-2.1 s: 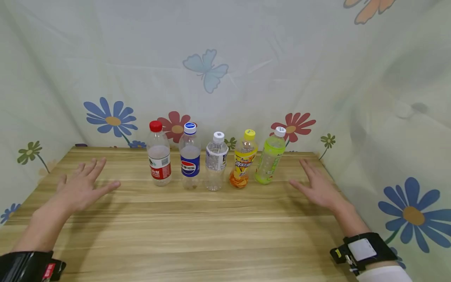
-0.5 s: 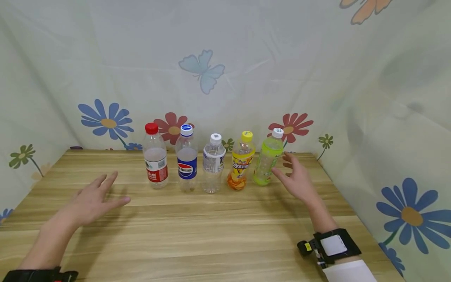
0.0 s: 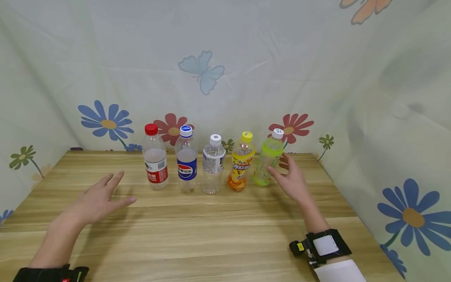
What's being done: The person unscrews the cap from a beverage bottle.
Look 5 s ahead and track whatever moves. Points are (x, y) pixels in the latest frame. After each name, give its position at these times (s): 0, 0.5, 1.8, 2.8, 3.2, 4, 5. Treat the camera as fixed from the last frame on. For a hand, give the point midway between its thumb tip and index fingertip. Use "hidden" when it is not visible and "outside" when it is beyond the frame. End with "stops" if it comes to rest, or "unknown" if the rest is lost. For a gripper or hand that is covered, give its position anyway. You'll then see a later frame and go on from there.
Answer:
plastic bottle with green label: (268, 161) (268, 161) (274, 158) (270, 164) (265, 167) (257, 172) (234, 178)
white bottle cap: (278, 133) (278, 133) (284, 130) (277, 130) (274, 131) (265, 136) (247, 147)
right hand: (276, 158) (274, 156) (278, 152) (274, 155) (270, 158) (262, 164) (240, 170)

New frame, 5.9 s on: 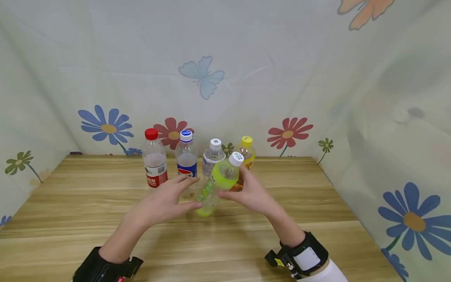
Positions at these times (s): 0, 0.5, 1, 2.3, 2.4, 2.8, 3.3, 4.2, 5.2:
plastic bottle with green label: (218, 185) (211, 187) (209, 189) (201, 189) (201, 189) (200, 190) stops
white bottle cap: (236, 159) (235, 163) (234, 166) (229, 168) (229, 168) (230, 173) (229, 176) stops
right hand: (224, 179) (219, 183) (218, 184) (228, 172) (229, 172) (231, 171) (230, 176) (231, 172) (230, 176)

